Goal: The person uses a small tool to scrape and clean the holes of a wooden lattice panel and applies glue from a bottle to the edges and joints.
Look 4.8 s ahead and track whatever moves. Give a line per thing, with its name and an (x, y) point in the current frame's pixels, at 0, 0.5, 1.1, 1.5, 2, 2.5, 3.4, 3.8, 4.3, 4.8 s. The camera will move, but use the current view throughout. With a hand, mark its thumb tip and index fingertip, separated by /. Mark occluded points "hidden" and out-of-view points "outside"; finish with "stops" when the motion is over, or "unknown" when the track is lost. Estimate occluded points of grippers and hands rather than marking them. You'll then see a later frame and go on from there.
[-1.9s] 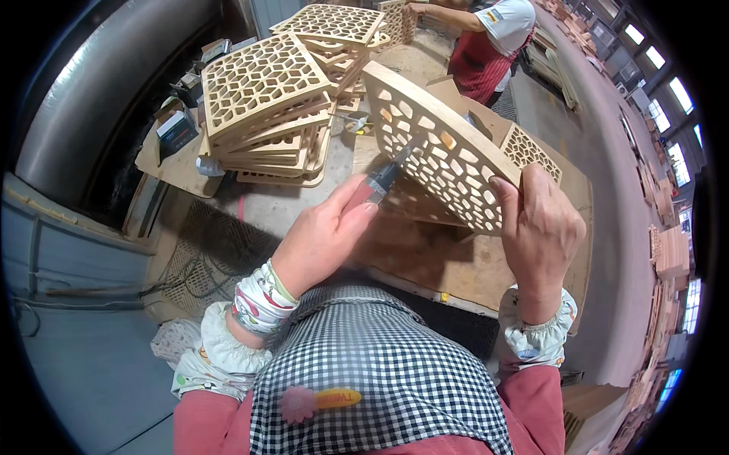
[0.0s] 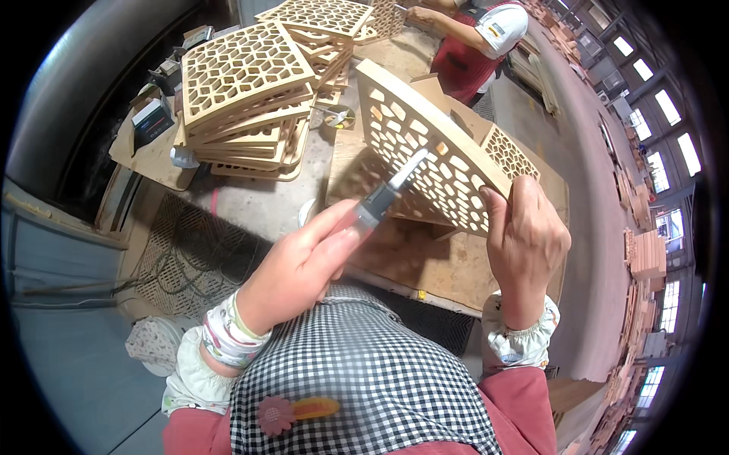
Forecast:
wooden lattice panel: (433, 151) (430, 154) (430, 157) (429, 157) (440, 155) (444, 151) (447, 157) (448, 155) (451, 151) (441, 145)
red-handled pneumatic file tool: (374, 207) (398, 201) (398, 201) (398, 206) (392, 215) (341, 171) (353, 184) (358, 179) (359, 175) (356, 211)
left hand: (350, 235)/(360, 207) (380, 224)/(388, 204) (379, 228)/(377, 197) (384, 228)/(395, 211) (371, 235)/(381, 212) (326, 186)/(333, 173) (329, 177)/(349, 200) (330, 179)/(353, 195) (335, 171)/(353, 190) (338, 236)/(343, 222)
right hand: (487, 190)/(515, 205) (484, 193)/(514, 208) (484, 197)/(514, 212) (481, 199)/(513, 214) (491, 189)/(521, 208) (505, 179)/(532, 198) (507, 190)/(535, 206) (510, 187)/(537, 201) (510, 181)/(537, 197) (486, 180)/(520, 191)

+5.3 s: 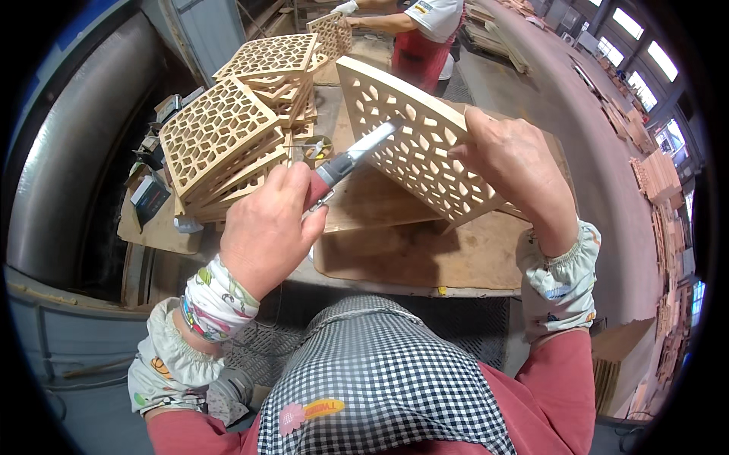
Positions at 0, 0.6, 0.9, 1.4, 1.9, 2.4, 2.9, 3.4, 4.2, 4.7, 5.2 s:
wooden lattice panel: (419, 146) (426, 136) (436, 135) (447, 125) (450, 140) (420, 161) (420, 159) (420, 156) (419, 159) (421, 133) (446, 149)
red-handled pneumatic file tool: (329, 174) (357, 137) (374, 129) (358, 139) (353, 185) (356, 222) (355, 220) (358, 218) (356, 221) (324, 260) (304, 250)
left hand: (319, 210)/(302, 185) (342, 175)/(333, 141) (346, 158)/(354, 105) (364, 172)/(354, 116) (357, 216)/(336, 172) (363, 236)/(343, 213) (362, 235)/(344, 219) (365, 229)/(350, 224) (362, 234)/(348, 223) (332, 273)/(329, 259) (317, 277)/(300, 238)
right hand: (462, 146)/(484, 138) (457, 135)/(474, 117) (461, 130)/(472, 117) (490, 134)/(475, 101) (499, 141)/(502, 115) (411, 125)/(427, 114) (412, 131)/(432, 118) (415, 129)/(434, 115) (417, 124)/(423, 107) (465, 95)/(464, 80) (523, 147)/(528, 132)

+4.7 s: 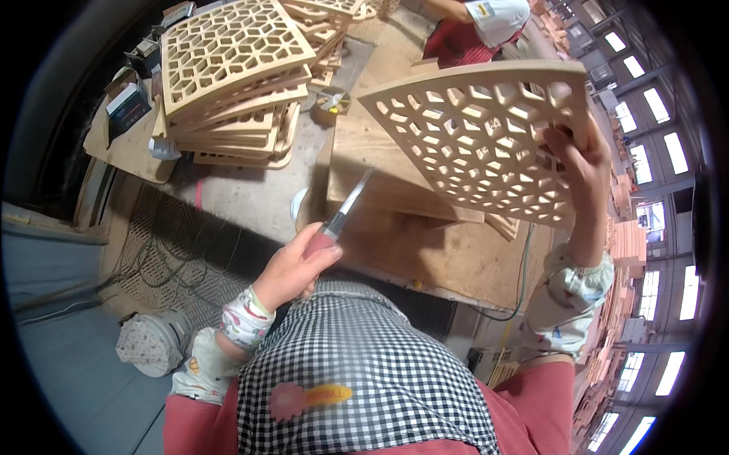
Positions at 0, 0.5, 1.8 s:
wooden lattice panel: (490, 139) (493, 159) (438, 140)
red-handled pneumatic file tool: (327, 233) (319, 222) (306, 236)
left hand: (336, 253)/(329, 231) (331, 261)/(314, 206) (319, 261)/(300, 221)
right hand: (553, 128)/(553, 113) (567, 193)/(575, 181) (474, 114)/(483, 99)

